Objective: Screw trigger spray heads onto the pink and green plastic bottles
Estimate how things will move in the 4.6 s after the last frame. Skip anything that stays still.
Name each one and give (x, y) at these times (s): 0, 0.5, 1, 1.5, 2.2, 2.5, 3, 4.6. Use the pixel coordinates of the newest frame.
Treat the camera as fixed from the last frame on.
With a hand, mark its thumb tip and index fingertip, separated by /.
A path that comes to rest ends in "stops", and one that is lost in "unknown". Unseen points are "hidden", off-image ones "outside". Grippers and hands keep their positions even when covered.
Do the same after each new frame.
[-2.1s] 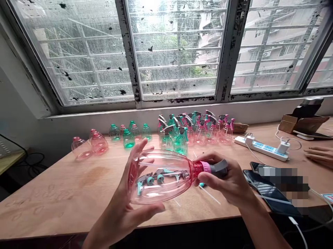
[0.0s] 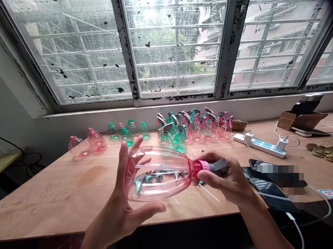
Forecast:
pink plastic bottle: (159, 174) (159, 171) (160, 173) (160, 174) (159, 178) (160, 179) (162, 179) (158, 176)
left hand: (159, 197)/(129, 144) (158, 209)/(137, 147) (160, 205)/(135, 144) (159, 195)/(134, 145) (158, 196)/(127, 147) (155, 189)/(124, 149) (160, 194)/(130, 146) (156, 188)/(122, 147)

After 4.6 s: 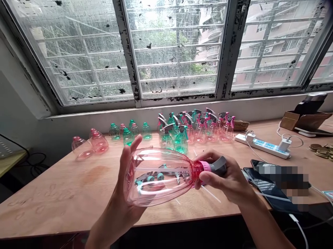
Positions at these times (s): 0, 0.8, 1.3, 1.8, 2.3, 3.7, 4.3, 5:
pink plastic bottle: (159, 176) (162, 174) (161, 177) (164, 177) (166, 177) (165, 169) (163, 167) (157, 176)
pink and grey trigger spray head: (215, 166) (215, 164) (218, 165) (220, 163) (220, 163) (212, 164) (213, 166) (210, 180)
left hand: (157, 188)/(124, 148) (160, 194)/(136, 145) (161, 197)/(132, 148) (161, 197)/(134, 150) (158, 196)/(132, 151) (150, 188)/(134, 155) (155, 194)/(126, 153) (138, 199)/(140, 143)
right hand: (197, 177)/(194, 169) (195, 174)/(195, 165) (196, 174)/(198, 164) (201, 167)/(201, 162) (201, 170)/(200, 162) (195, 170)/(193, 167) (197, 173)/(195, 171) (188, 193)/(192, 172)

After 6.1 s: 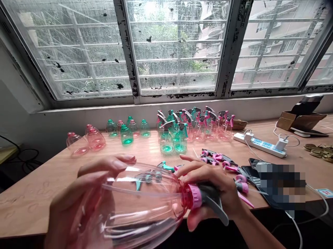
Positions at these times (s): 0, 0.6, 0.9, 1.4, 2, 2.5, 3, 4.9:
pink plastic bottle: (133, 207) (213, 130) (197, 138) stops
pink and grey trigger spray head: (207, 196) (237, 120) (203, 126) (199, 123) stops
pink plastic bottle: (96, 139) (96, 139) (96, 139) (96, 139) (98, 139) (116, 159) hidden (131, 161)
pink and grey trigger spray head: (209, 155) (209, 155) (209, 155) (209, 155) (209, 155) (209, 155) (208, 153) (243, 132)
right hand: (182, 236)/(182, 187) (221, 121)/(230, 121) (196, 131)/(203, 131) (193, 126)/(198, 123) (211, 133)/(212, 127) (216, 151)/(216, 153) (206, 151)/(205, 148) (232, 140)/(247, 124)

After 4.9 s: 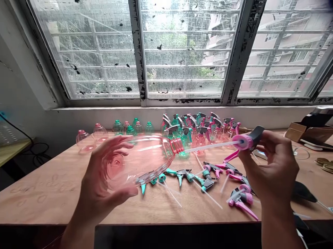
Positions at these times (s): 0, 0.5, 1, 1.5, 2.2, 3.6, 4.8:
pink plastic bottle: (143, 159) (158, 164) (162, 166) (165, 169) (167, 164) (167, 167) (168, 169)
pink and grey trigger spray head: (249, 140) (218, 161) (214, 167) (222, 172) (218, 172) (219, 173) (220, 168)
left hand: (140, 181)/(123, 137) (160, 186)/(134, 134) (163, 186)/(134, 135) (160, 194)/(134, 141) (162, 180)/(148, 138) (166, 191)/(150, 140) (158, 185)/(137, 142)
right hand: (237, 147)/(253, 132) (210, 169)/(204, 158) (199, 174)/(196, 157) (198, 181)/(202, 167) (192, 179)/(197, 165) (197, 178)/(197, 167) (200, 175)/(198, 166)

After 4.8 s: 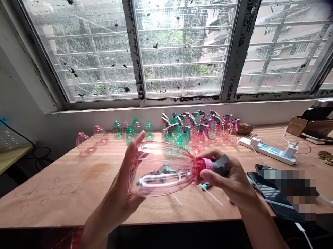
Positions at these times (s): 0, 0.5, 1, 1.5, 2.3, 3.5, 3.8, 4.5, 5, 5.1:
pink plastic bottle: (163, 169) (162, 162) (162, 169) (163, 166) (163, 165) (161, 166) (162, 166) (163, 165) (160, 167) (160, 166)
left hand: (156, 185)/(132, 143) (158, 179)/(134, 138) (167, 196)/(141, 139) (166, 200)/(147, 142) (161, 185)/(142, 140) (164, 191)/(146, 141) (161, 185)/(130, 136) (157, 183)/(138, 140) (153, 183)/(130, 140) (158, 188)/(133, 138)

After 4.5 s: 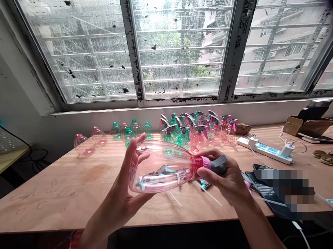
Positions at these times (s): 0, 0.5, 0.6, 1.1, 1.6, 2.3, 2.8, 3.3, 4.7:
left hand: (156, 184)/(136, 142) (152, 184)/(128, 142) (157, 190)/(132, 140) (158, 193)/(139, 142) (160, 199)/(135, 142) (157, 189)/(125, 141) (162, 195)/(130, 139) (162, 188)/(143, 142) (156, 175)/(133, 140)
right hand: (193, 172)/(193, 162) (191, 173)/(190, 163) (191, 175)/(191, 164) (189, 179)/(190, 166) (190, 177)/(191, 165) (190, 175)/(190, 163) (190, 175)/(191, 164) (188, 173)/(191, 163) (193, 168)/(192, 162)

